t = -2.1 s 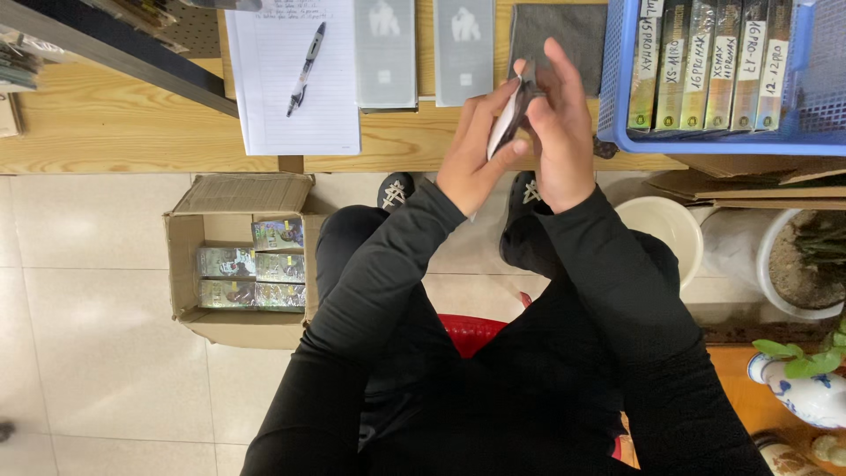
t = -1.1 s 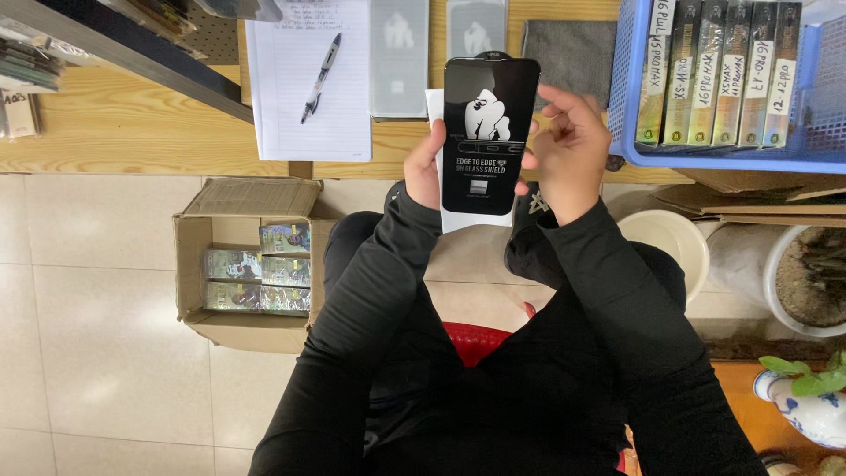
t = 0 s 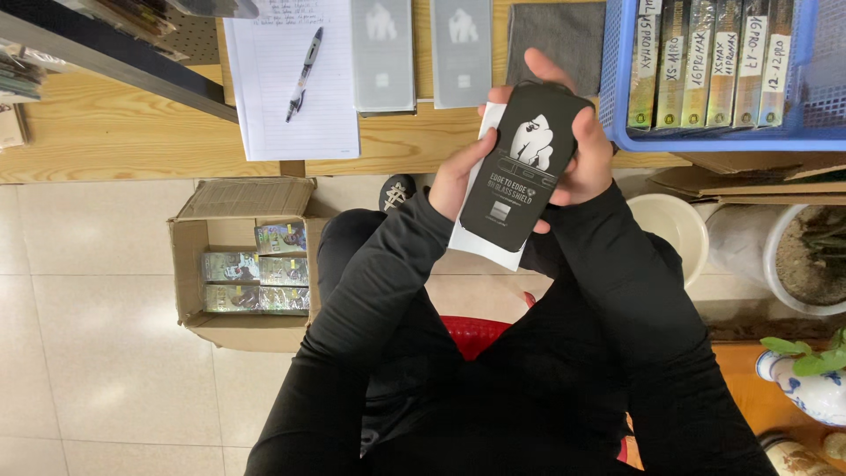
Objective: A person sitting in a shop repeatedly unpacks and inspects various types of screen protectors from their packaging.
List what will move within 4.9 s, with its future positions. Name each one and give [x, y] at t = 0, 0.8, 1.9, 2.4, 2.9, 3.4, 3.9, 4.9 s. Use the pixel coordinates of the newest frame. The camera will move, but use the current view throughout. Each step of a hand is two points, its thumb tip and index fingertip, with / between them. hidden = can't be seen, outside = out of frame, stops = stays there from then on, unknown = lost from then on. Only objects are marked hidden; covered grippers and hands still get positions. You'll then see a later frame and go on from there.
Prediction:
black glass screen protector: [525, 167] [622, 118] hidden hidden hidden hidden hidden hidden
white translucent sleeve: [478, 243] [514, 212] [494, 170] [441, 135] [497, 128] [492, 160] [474, 167] [449, 79]
left hand: [495, 129]/[542, 140] [529, 193]/[537, 194] [500, 128]/[505, 123] [390, 52]/[415, 72] [479, 107]/[469, 121] [505, 112]/[492, 131] [466, 102]/[474, 119] [450, 92]/[437, 69]
right hand: [588, 112]/[533, 58] [716, 59]/[621, 21] [535, 89]/[513, 106] [439, 203]/[442, 215] [486, 126]/[477, 144] [527, 103]/[512, 113] [494, 114]/[491, 133] [482, 130]/[477, 154]

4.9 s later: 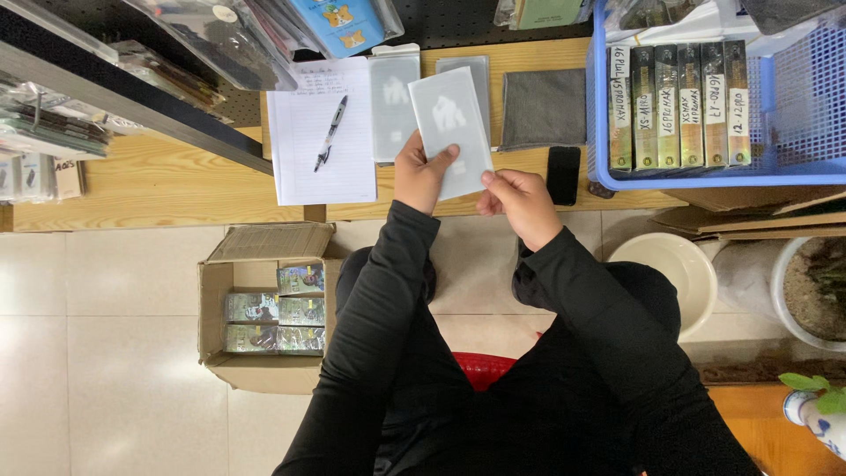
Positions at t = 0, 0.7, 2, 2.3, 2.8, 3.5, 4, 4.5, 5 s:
white translucent sleeve: [451, 134] [396, 101] stops
black glass screen protector: hidden hidden hidden hidden hidden [461, 109] [440, 95] [425, 90] [538, 155]
white translucent sleeve: [473, 79] [473, 79] [473, 79] [448, 111] [429, 117] hidden [438, 114] [450, 118] [543, 164]
left hand: [454, 145]/[442, 127] [393, 119]/[380, 104] [493, 185]/[492, 176] [479, 179]/[478, 174] [410, 120]/[441, 110] [421, 148]/[501, 156] [404, 139]/[482, 133] [390, 135]/[468, 129] [491, 184]/[553, 193]
right hand: [482, 175]/[478, 195] [470, 191]/[468, 201] [479, 146]/[482, 166] [479, 147]/[479, 162] [479, 198]/[477, 206] [468, 213]/[466, 219] [459, 224]/[462, 228] [472, 226]/[471, 229] [582, 154]/[515, 122]

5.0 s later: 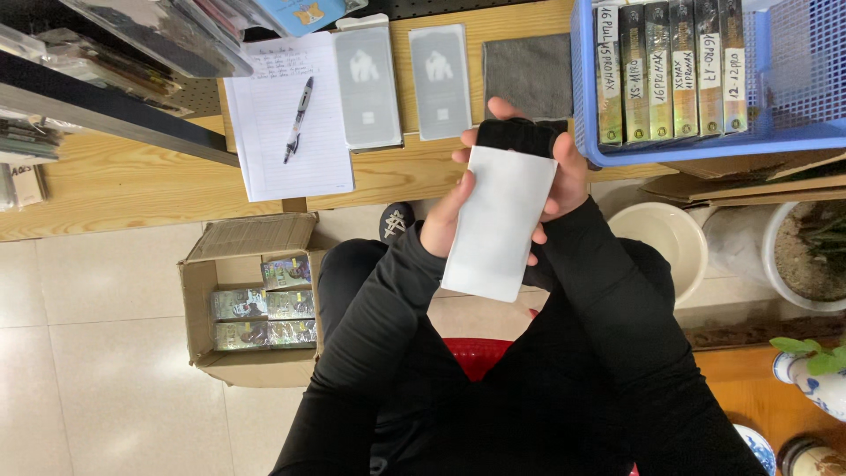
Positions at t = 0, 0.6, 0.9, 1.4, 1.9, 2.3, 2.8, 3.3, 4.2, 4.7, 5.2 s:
black glass screen protector: [520, 136] [593, 118] [499, 180] [470, 189] [454, 180] [402, 154] [467, 192] [417, 162] [467, 195] [418, 161] [463, 183]
white translucent sleeve: [498, 223] [507, 244] [478, 268] [436, 225] [424, 237] [385, 225] [435, 212] [390, 218] [433, 212] [402, 242] [439, 130]
left hand: [470, 170]/[538, 175] [491, 188]/[564, 218] [459, 160]/[530, 159] [434, 146]/[503, 143] [419, 138]/[482, 136] [349, 121]/[417, 102] [444, 148]/[500, 159] [370, 120]/[437, 109] [446, 150]/[485, 142] [371, 124]/[439, 117] [435, 138]/[482, 124]
right hand: [568, 133]/[492, 99] [681, 72]/[635, 37] [560, 112]/[514, 94] [522, 153]/[505, 93] [471, 199]/[452, 139] [428, 276]/[395, 228] [495, 180]/[493, 109] [428, 271]/[397, 215] [501, 186]/[475, 127] [431, 276]/[398, 225] [464, 231]/[434, 175]

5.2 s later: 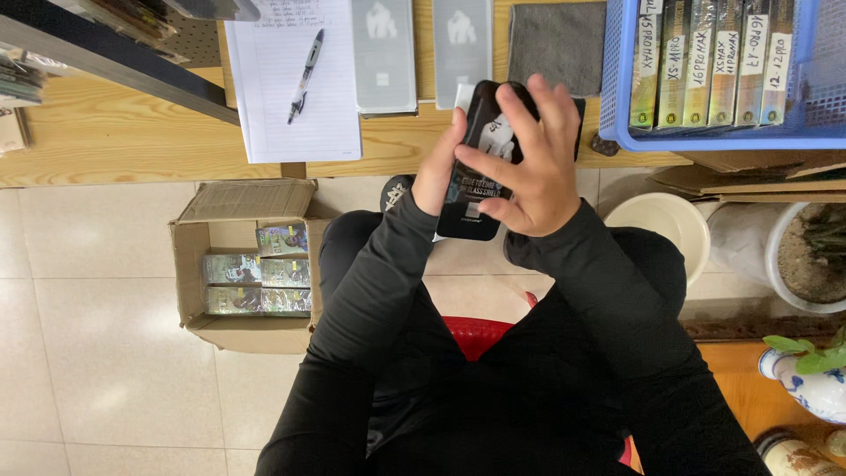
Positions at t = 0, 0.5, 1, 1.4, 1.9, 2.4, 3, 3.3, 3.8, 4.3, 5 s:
black glass screen protector: [486, 159] [500, 184] [482, 162] [484, 155] [466, 136] [434, 110] [427, 103] [432, 107] [412, 105] [407, 105] [461, 122]
white translucent sleeve: [464, 98] [494, 122] [454, 98] [447, 94] [416, 94] [462, 187] [441, 185] [450, 189] [440, 184] [438, 184] [443, 146]
left hand: [462, 107]/[511, 95] [494, 129]/[531, 119] [449, 111]/[522, 139] [443, 107]/[519, 111] [427, 95]/[454, 86] [390, 83]/[468, 74] [376, 78]/[441, 63] [378, 80]/[458, 77] [352, 81]/[415, 58] [347, 84]/[411, 60] [466, 107]/[466, 87]
right hand: [486, 210]/[457, 147] [522, 182]/[512, 103] [543, 161]/[528, 84] [560, 148]/[538, 75] [549, 153]/[501, 98] [524, 190]/[470, 145] [475, 243]/[440, 188] [481, 225]/[454, 168] [486, 220]/[460, 159] [490, 223]/[465, 158] [487, 216]/[456, 160]

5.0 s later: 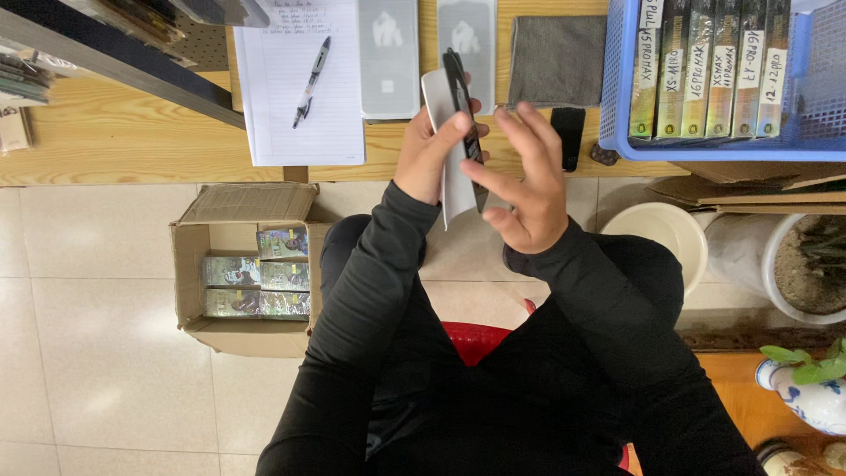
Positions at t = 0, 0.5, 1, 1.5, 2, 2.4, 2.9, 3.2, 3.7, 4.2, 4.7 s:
black glass screen protector: [465, 130] [506, 157] [535, 161] [562, 160] [549, 164] [545, 162] [541, 165] [537, 163] [538, 163] [543, 165] [534, 149]
white translucent sleeve: [447, 152] [483, 146] [498, 147] [466, 128] [474, 137] [473, 134] [476, 134] [476, 136] [477, 137] [476, 136] [499, 140]
left hand: [470, 115]/[470, 95] [526, 188]/[509, 106] [531, 185]/[522, 103] [490, 136]/[492, 116] [499, 135]/[510, 112] [494, 130]/[501, 133] [491, 131]/[497, 130] [490, 130]/[497, 138] [493, 129]/[497, 118] [498, 135]/[502, 126] [528, 160]/[497, 89]
right hand: [490, 221]/[460, 167] [537, 174]/[513, 124] [570, 128]/[550, 80] [634, 105]/[563, 71] [617, 117]/[551, 91] [611, 111]/[545, 89] [599, 119]/[535, 93] [599, 110]/[536, 88] [602, 105]/[540, 88] [609, 113]/[542, 94] [567, 127]/[570, 68]

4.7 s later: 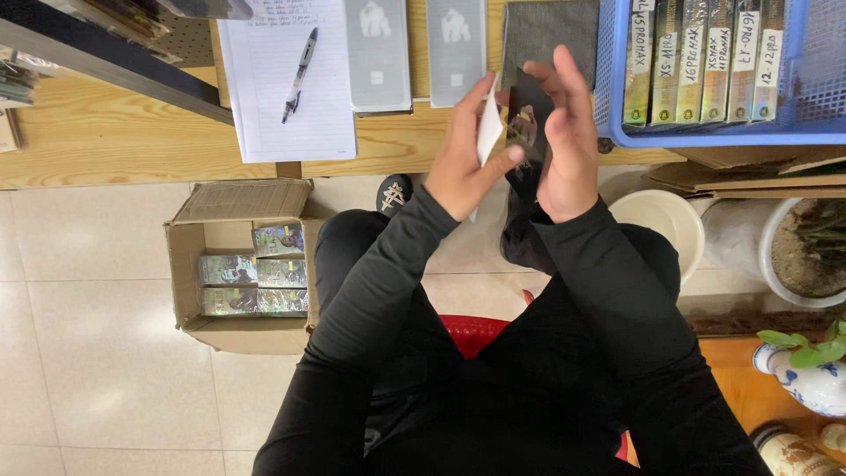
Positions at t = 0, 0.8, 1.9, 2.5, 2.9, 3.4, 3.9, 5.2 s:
black glass screen protector: [525, 139] [482, 128] [484, 134] [518, 162] [594, 130] [632, 100] [621, 100] hidden
white translucent sleeve: [489, 130] [476, 225] [476, 229] [480, 252] [500, 183] [500, 202] [503, 216] [502, 181]
left hand: [518, 150]/[486, 78] [443, 125]/[503, 104] [445, 137]/[504, 116] [483, 136]/[538, 125] [505, 136]/[516, 157] [523, 180]/[522, 185] [530, 193]/[531, 192] [503, 137]/[501, 148]
right hand: [557, 115]/[559, 54] [550, 110]/[508, 110] [544, 123]/[524, 156] [582, 124]/[537, 65] [666, 81]/[610, 38] [707, 69]/[630, 25] [695, 62]/[611, 27] [556, 109]/[505, 106]

